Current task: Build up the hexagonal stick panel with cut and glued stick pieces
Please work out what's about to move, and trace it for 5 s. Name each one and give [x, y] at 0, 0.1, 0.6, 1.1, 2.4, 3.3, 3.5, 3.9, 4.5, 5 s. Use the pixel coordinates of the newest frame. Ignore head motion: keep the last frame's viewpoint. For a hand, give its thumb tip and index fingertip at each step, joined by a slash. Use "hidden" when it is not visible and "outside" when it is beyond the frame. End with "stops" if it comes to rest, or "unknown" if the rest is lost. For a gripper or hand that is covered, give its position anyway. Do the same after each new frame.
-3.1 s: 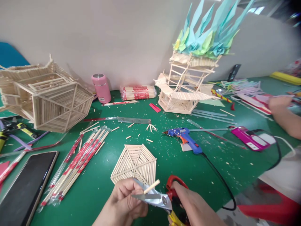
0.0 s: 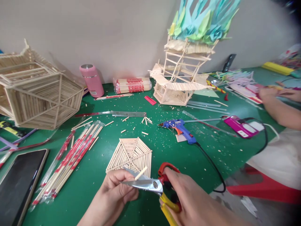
red and yellow scissors: [158, 186] [158, 185] [161, 190] [158, 184] [161, 184] [159, 182] [158, 180] [159, 184] stops
short wooden stick: [141, 173] [141, 170] [145, 179] [143, 172] [146, 174] [142, 169] [142, 169] [142, 172] [142, 171] [142, 169]
left hand: [133, 180]/[138, 185] [133, 177]/[137, 181] [134, 185]/[139, 194] [134, 180]/[138, 186] [136, 183]/[142, 186] [134, 176]/[138, 181] [133, 176]/[138, 178] [134, 178]/[139, 187] stops
right hand: [168, 201]/[165, 187] [168, 200]/[164, 186] [172, 203]/[166, 191] [168, 197]/[165, 187] [169, 196]/[166, 186] [165, 195]/[163, 183] [161, 195]/[164, 182] [161, 199]/[163, 186] stops

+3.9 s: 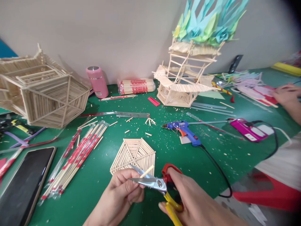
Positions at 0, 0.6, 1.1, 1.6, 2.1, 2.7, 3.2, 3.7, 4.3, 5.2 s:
red and yellow scissors: [162, 185] [162, 184] [162, 186] [178, 164] [171, 148] [178, 150] stops
short wooden stick: [147, 172] [146, 171] [146, 169] [116, 149] [133, 164] [151, 180] [151, 172] [150, 167] [136, 185] hidden
left hand: [138, 178]/[143, 187] [138, 179]/[144, 185] [139, 176]/[144, 187] [114, 157]/[120, 165] [139, 176]/[143, 175] [145, 181]/[148, 188] [127, 166]/[130, 163] [114, 157]/[116, 153] [110, 157]/[110, 148] [132, 188]/[134, 190]
right hand: [165, 200]/[167, 187] [167, 201]/[169, 186] [167, 200]/[166, 189] [175, 177]/[178, 165] [178, 170]/[173, 153] [154, 180]/[157, 186] [156, 172]/[151, 175] [155, 171]/[149, 171] [140, 183]/[140, 188] [142, 177]/[144, 182]

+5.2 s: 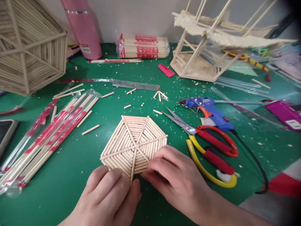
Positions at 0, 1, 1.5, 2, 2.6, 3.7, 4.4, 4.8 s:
blue hot glue gun: [206, 108] [206, 108] [206, 108] [206, 108] [206, 108] [206, 108] [206, 105] [235, 93]
left hand: [131, 184]/[135, 187] [131, 185]/[135, 183] [130, 184]/[135, 183] [133, 185]/[137, 175] [133, 186]/[138, 176] [141, 183]/[148, 180] [131, 201]/[142, 197] [136, 190]/[144, 190]
right hand: [147, 170]/[150, 176] [159, 169]/[153, 168] [159, 167]/[152, 166] [160, 169]/[153, 168] [160, 170]/[152, 168] [181, 172]/[179, 169] [209, 117]/[212, 111] [249, 101]/[237, 111]

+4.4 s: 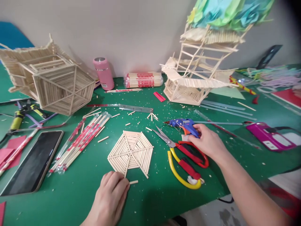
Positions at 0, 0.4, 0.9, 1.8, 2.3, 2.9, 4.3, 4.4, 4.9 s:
blue hot glue gun: [186, 126] [192, 122] [169, 169] [163, 177] [164, 176] [167, 175] [170, 175] [171, 176] [174, 176]
left hand: [124, 185]/[131, 185] [127, 179]/[133, 182] [127, 181]/[132, 184] [126, 184]/[131, 186] [127, 183]/[131, 186] stops
right hand: [188, 135]/[191, 131] [198, 127]/[194, 133] [174, 187]/[169, 183] [169, 197]/[163, 179] [168, 195]/[164, 184] [170, 196]/[165, 178] [174, 195]/[169, 181] [174, 196]/[169, 180] [178, 195]/[172, 179]

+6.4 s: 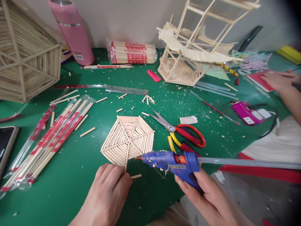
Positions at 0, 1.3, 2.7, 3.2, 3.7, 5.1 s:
blue hot glue gun: [175, 163] [181, 161] [184, 104] [180, 109] stops
short wooden stick: [136, 176] [136, 176] [136, 176] [138, 176] [133, 177] [133, 157]
left hand: [127, 179]/[133, 180] [127, 180]/[134, 178] [129, 179]/[134, 181] [132, 180]/[137, 180] [119, 165]/[126, 161] [120, 163]/[126, 162]
right hand: [183, 185]/[176, 167] [188, 183]/[180, 168] [184, 111]/[182, 113] [146, 174]/[143, 176] [141, 172]/[142, 177] [141, 157]/[140, 163]

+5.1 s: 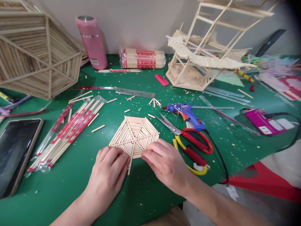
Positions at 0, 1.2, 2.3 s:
short wooden stick: [138, 156] [141, 156] [144, 156]
left hand: [126, 160]/[131, 159] [133, 161]/[139, 160] [141, 159]/[145, 161]
right hand: [145, 156]/[144, 161] [151, 155]/[145, 154] [152, 156]/[148, 158]

